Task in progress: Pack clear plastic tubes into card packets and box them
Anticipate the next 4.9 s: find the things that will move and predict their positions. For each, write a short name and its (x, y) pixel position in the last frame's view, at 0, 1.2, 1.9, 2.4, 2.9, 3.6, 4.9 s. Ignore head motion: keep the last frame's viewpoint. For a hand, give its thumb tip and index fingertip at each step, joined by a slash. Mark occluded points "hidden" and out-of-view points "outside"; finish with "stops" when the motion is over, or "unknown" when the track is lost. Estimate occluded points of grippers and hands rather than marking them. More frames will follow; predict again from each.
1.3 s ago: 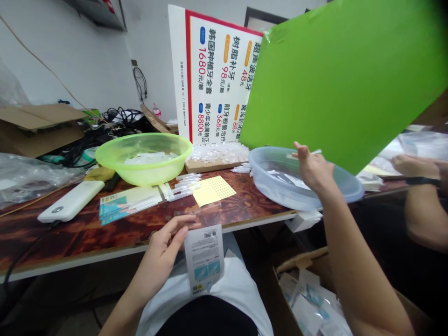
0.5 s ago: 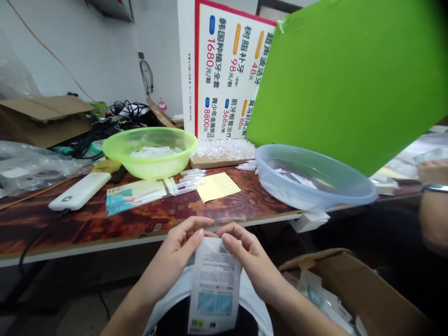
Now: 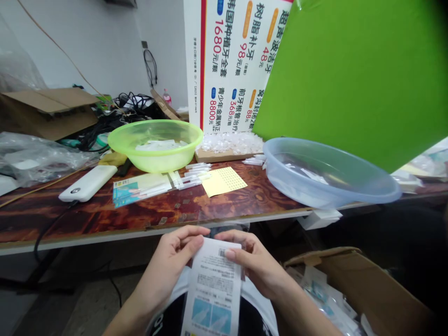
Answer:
printed card packet in clear sleeve: (214, 287) (212, 292) (213, 292) (215, 289) (224, 284) (212, 286) (206, 274)
left hand: (211, 234)/(210, 233) (188, 243)/(189, 257) (196, 257)/(190, 257) (199, 257)/(192, 247) (201, 264)/(196, 272) (207, 265)/(205, 274) (181, 261)/(175, 282)
right hand: (223, 250)/(214, 239) (234, 249)/(233, 261) (234, 241)/(236, 254) (228, 234)/(235, 214) (221, 245)/(236, 215) (215, 260)/(194, 246) (228, 230)/(223, 244)

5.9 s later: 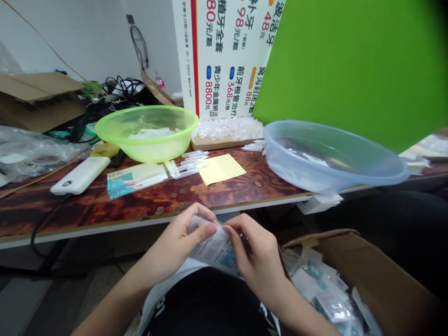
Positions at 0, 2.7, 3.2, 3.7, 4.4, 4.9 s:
printed card packet in clear sleeve: (216, 247) (312, 288) hidden hidden hidden hidden
bunch of clear plastic tubes: hidden hidden hidden hidden (251, 147) (234, 153)
right hand: (231, 228)/(225, 237) (284, 236)/(283, 227) (269, 238)/(265, 220) (243, 161)/(244, 161) (247, 153)/(253, 148) (232, 151)/(235, 148)

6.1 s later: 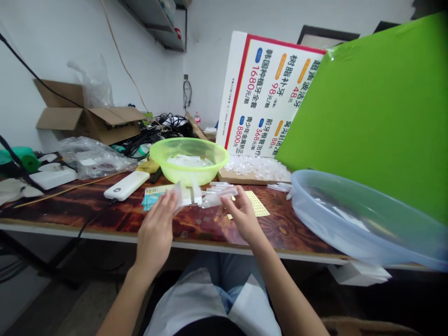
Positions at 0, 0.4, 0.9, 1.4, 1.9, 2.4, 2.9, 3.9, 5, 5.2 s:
printed card packet in clear sleeve: (170, 199) (184, 212) (186, 213) (198, 222) (199, 228) (186, 246) (176, 255) (215, 248) (191, 221) (191, 221)
bunch of clear plastic tubes: (220, 195) (237, 216) (241, 226) (226, 234) (212, 235) hidden hidden hidden hidden hidden
thin white adhesive backing strip: (197, 192) (205, 203) (221, 215) (240, 220) (235, 221) (260, 269) (255, 276) (289, 309) (215, 218) (215, 218)
left hand: (170, 214)/(176, 193) (180, 221)/(197, 204) (178, 221)/(201, 208) (201, 231)/(216, 216) (200, 235)/(214, 216) (210, 267)/(221, 252) (205, 286)/(222, 263) (207, 258)/(217, 228) (178, 222)/(185, 211) (178, 222)/(185, 211)
right hand: (221, 196)/(222, 197) (244, 219)/(249, 216) (246, 228)/(251, 231) (230, 232)/(225, 228) (230, 258)/(221, 235) (236, 281)/(209, 265) (234, 293)/(195, 272) (242, 289)/(213, 267) unknown

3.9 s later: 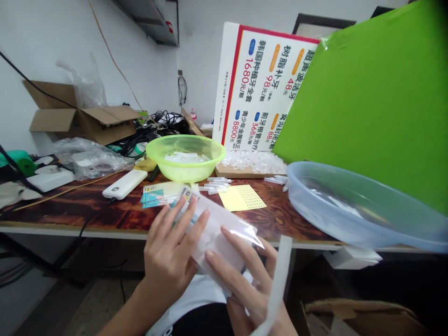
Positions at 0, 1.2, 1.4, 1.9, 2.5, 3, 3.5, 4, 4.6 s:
printed card packet in clear sleeve: (209, 235) (184, 214) (184, 214) stops
thin white adhesive backing strip: (279, 287) (213, 212) (213, 211) (213, 212) (211, 212) (213, 213) stops
left hand: (202, 246)/(212, 218) (176, 216)/(184, 206) stops

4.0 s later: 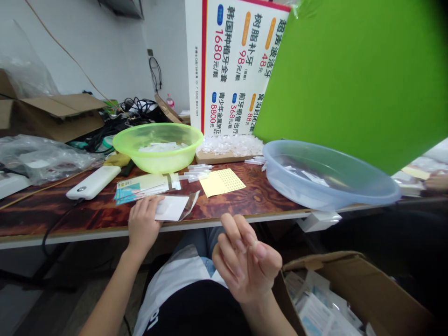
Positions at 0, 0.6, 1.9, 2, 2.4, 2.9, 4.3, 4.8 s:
printed card packet in clear sleeve: (165, 208) (165, 209) (207, 245) (210, 246) (211, 246) (213, 251) (189, 249) (205, 249)
thin white adhesive backing strip: (195, 203) (194, 203) (224, 197) (227, 202) (222, 212) (224, 218) hidden (327, 173)
left hand: (157, 211)/(163, 199) (157, 210)/(163, 199) (213, 234)/(207, 196) (217, 241)/(215, 201) (215, 250)/(221, 212) (213, 252)/(217, 213) (187, 225)/(174, 201) (202, 223)/(187, 200)
right hand: (257, 244)/(253, 250) (252, 241)/(251, 246) (221, 215)/(218, 197) (222, 215)/(216, 198) (227, 215)/(219, 204) (231, 213)/(224, 212) (305, 123)/(308, 123) (273, 153)/(257, 165)

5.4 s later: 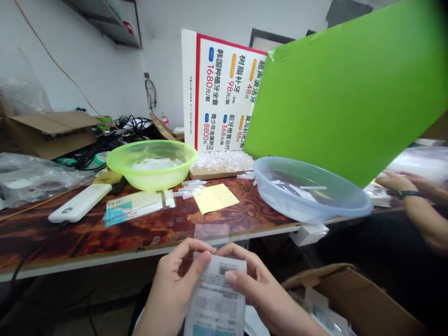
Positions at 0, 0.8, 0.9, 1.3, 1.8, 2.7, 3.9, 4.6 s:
printed card packet in clear sleeve: (217, 301) (212, 293) (210, 289) (219, 294) (217, 306) (215, 311) (211, 300) (219, 295)
left hand: (212, 248)/(210, 256) (203, 244)/(204, 236) (205, 242)/(205, 235) (199, 248)/(206, 238) (190, 258)/(197, 273) (188, 263)/(196, 277) (200, 264)/(172, 250) (204, 274)/(203, 287)
right hand: (224, 277)/(214, 264) (215, 251)/(213, 238) (218, 250)/(216, 238) (232, 244)/(226, 241) (238, 260)/(237, 268) (236, 262)/(236, 280) (239, 245)/(241, 228) (225, 264)/(232, 236)

